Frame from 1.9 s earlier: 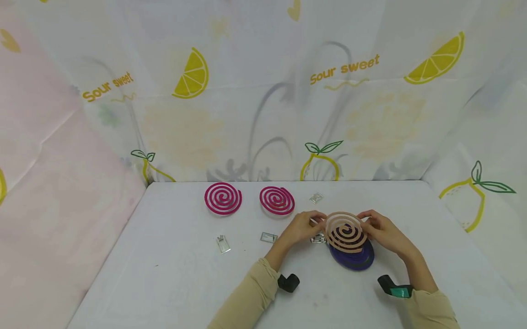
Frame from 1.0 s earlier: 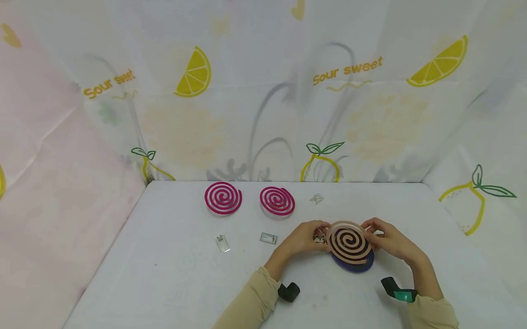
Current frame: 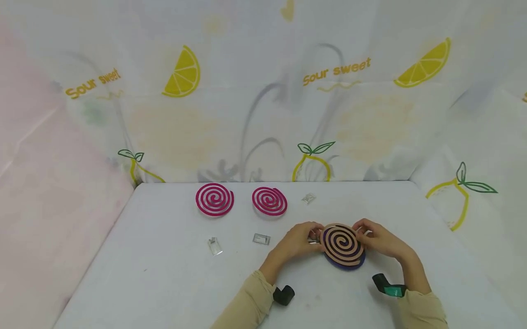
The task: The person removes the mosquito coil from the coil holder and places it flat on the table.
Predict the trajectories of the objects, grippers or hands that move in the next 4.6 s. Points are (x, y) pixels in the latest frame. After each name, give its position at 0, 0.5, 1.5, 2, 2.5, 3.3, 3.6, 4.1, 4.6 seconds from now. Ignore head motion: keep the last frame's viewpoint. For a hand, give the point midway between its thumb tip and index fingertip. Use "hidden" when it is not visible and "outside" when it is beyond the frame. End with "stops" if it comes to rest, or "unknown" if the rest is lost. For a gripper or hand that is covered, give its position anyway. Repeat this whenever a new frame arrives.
left hand: (321, 240) (321, 240) (309, 222) (293, 208) (276, 200) (264, 198) (258, 196) (249, 196) (247, 196)
right hand: (350, 234) (350, 234) (346, 222) (336, 217) (323, 212) (312, 211) (307, 207) (298, 202) (291, 198)

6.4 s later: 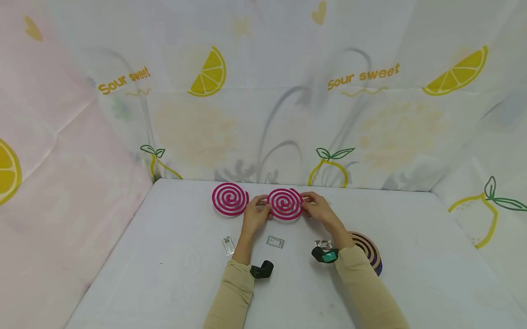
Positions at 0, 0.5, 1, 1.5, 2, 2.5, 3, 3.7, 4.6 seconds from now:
pink spiral mosquito coil: (285, 203) (284, 200) (285, 200) (290, 201) (294, 203) (299, 205) (304, 207) (311, 211) (320, 213)
left hand: (265, 201) (263, 199) (266, 198) (269, 198) (274, 199) (279, 200) (283, 204) (290, 207) (298, 207)
right hand: (297, 200) (297, 198) (299, 198) (303, 197) (309, 199) (313, 201) (319, 204) (325, 208) (335, 208)

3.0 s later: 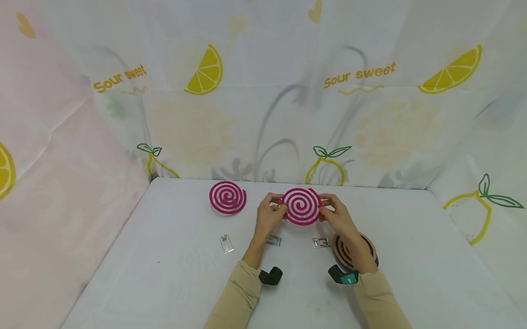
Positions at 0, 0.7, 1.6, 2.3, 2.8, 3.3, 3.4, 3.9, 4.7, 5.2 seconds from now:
pink spiral mosquito coil: (301, 206) (308, 209) (317, 212) (324, 214) (332, 216) (336, 218) (337, 219) (341, 222) (348, 230) (351, 233)
left hand: (281, 202) (287, 205) (295, 205) (302, 208) (312, 215) (316, 219) (317, 220) (321, 222) (328, 230) (331, 234)
right hand: (316, 203) (322, 207) (332, 206) (338, 208) (345, 209) (350, 211) (350, 212) (355, 214) (362, 220) (363, 223)

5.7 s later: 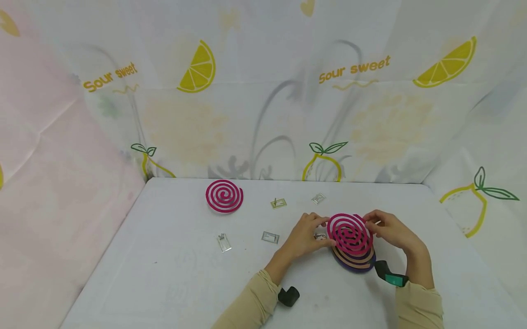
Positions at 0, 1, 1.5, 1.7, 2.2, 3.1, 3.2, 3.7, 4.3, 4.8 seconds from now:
pink spiral mosquito coil: (349, 234) (352, 242) stops
left hand: (330, 233) (334, 240) (335, 241) (335, 242) (334, 242) (332, 234) (330, 232) (325, 227) (316, 218) (307, 209)
right hand: (360, 223) (362, 233) (364, 234) (364, 234) (363, 234) (366, 221) (366, 217) (361, 211) (346, 210) (326, 211)

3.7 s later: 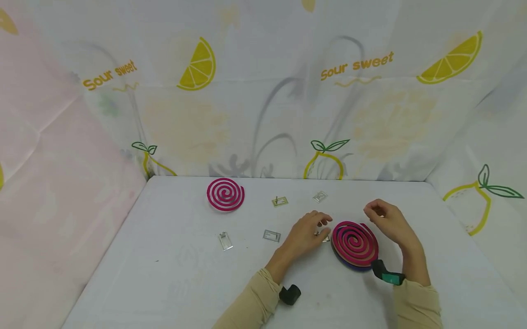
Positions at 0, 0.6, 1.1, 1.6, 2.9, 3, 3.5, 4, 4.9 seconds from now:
left hand: (327, 226) (318, 217) (308, 208) (285, 205) (240, 196) (237, 196) (212, 192) (204, 195) (205, 198)
right hand: (362, 210) (347, 209) (328, 210) (310, 211) (283, 209) (281, 209) (270, 211) (260, 208) (244, 199)

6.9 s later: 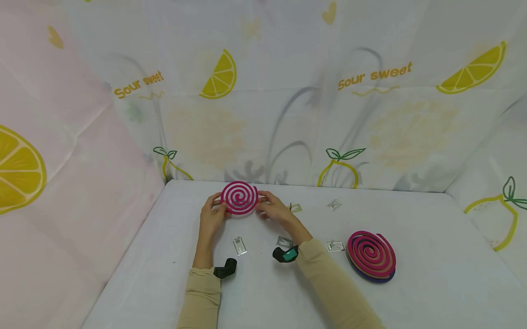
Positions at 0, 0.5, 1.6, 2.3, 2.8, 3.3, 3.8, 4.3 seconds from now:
pink spiral mosquito coil: (240, 196) (243, 198) (257, 205) (280, 217) (295, 217) (308, 219) (319, 221) (329, 222)
left hand: (218, 198) (219, 199) (235, 201) (258, 214) (273, 217) (284, 219) (296, 220) (306, 222)
right hand: (252, 200) (255, 199) (272, 201) (296, 211) (311, 212) (323, 212) (334, 214) (344, 214)

